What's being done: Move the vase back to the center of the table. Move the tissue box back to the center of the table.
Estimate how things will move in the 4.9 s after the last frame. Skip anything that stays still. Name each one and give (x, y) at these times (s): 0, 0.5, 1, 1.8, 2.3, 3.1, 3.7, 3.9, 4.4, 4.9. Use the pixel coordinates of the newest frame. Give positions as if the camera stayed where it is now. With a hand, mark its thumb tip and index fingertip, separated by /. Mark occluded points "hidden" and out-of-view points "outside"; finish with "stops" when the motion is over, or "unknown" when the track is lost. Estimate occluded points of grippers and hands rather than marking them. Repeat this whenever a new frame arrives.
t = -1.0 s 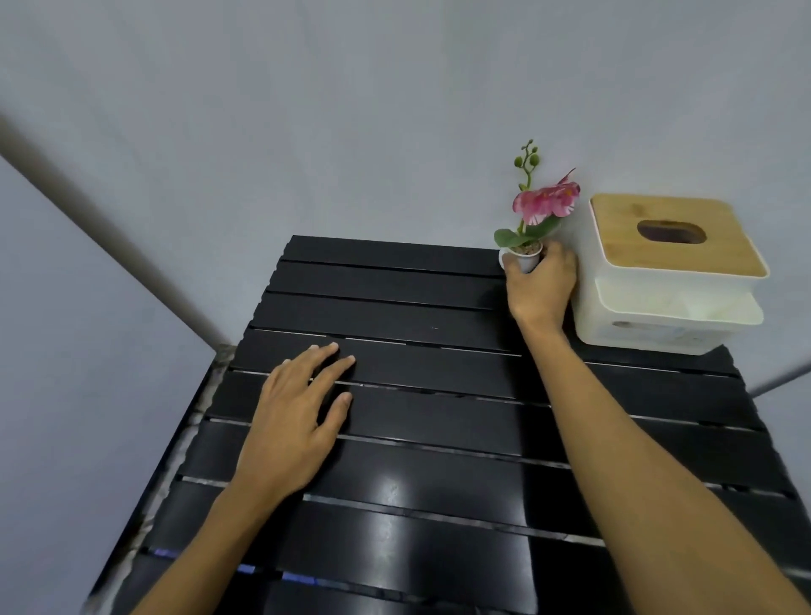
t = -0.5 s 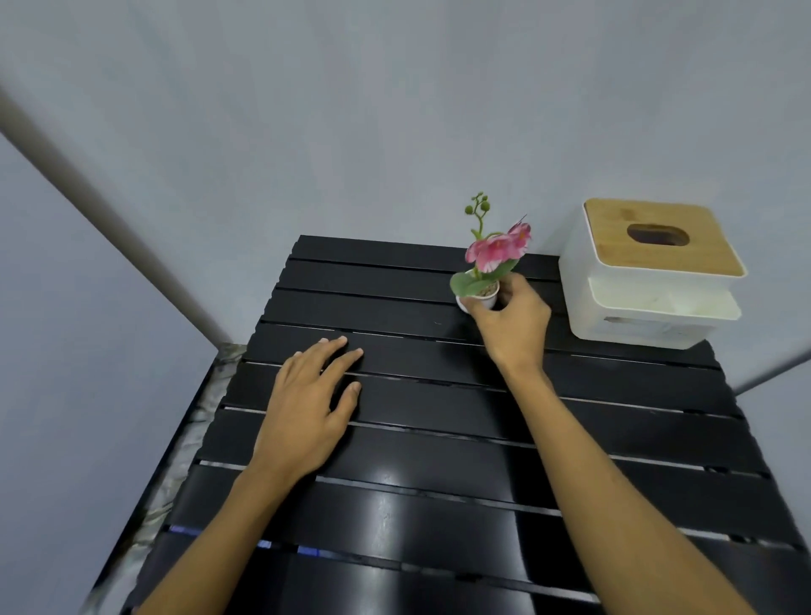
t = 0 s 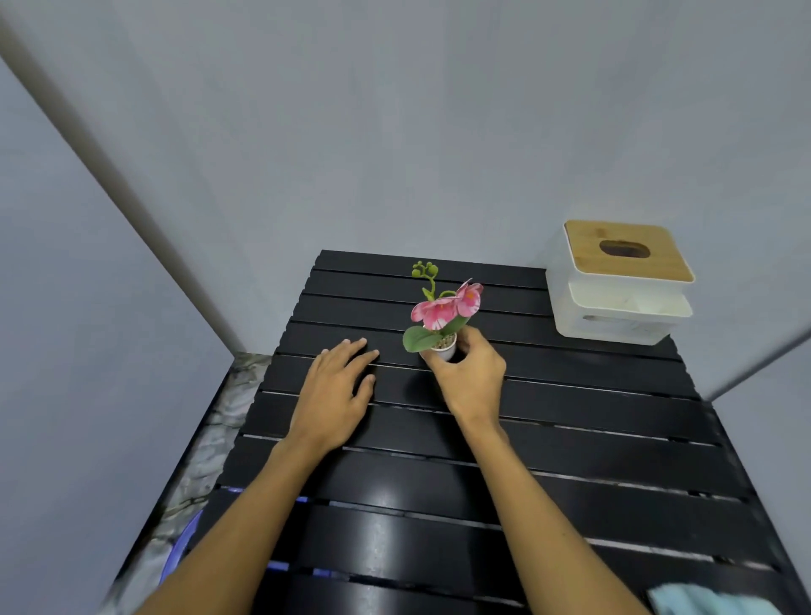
white tissue box with wooden lid: (621, 280) (621, 280) (621, 280) (621, 280) (624, 282) (568, 298) (532, 312) stops
left hand: (370, 375)/(374, 351) (365, 393)/(370, 364) (365, 395)/(370, 363) (545, 367)/(536, 311) (598, 312)/(586, 259) (533, 331)/(526, 281) (496, 346)/(485, 298) (492, 346)/(482, 298) stops
right hand: (421, 349)/(440, 335) (422, 348)/(437, 329) (423, 350)/(437, 330) (638, 353)/(675, 320) (667, 312)/(699, 270) (614, 339)/(640, 288) (581, 353)/(605, 300) stops

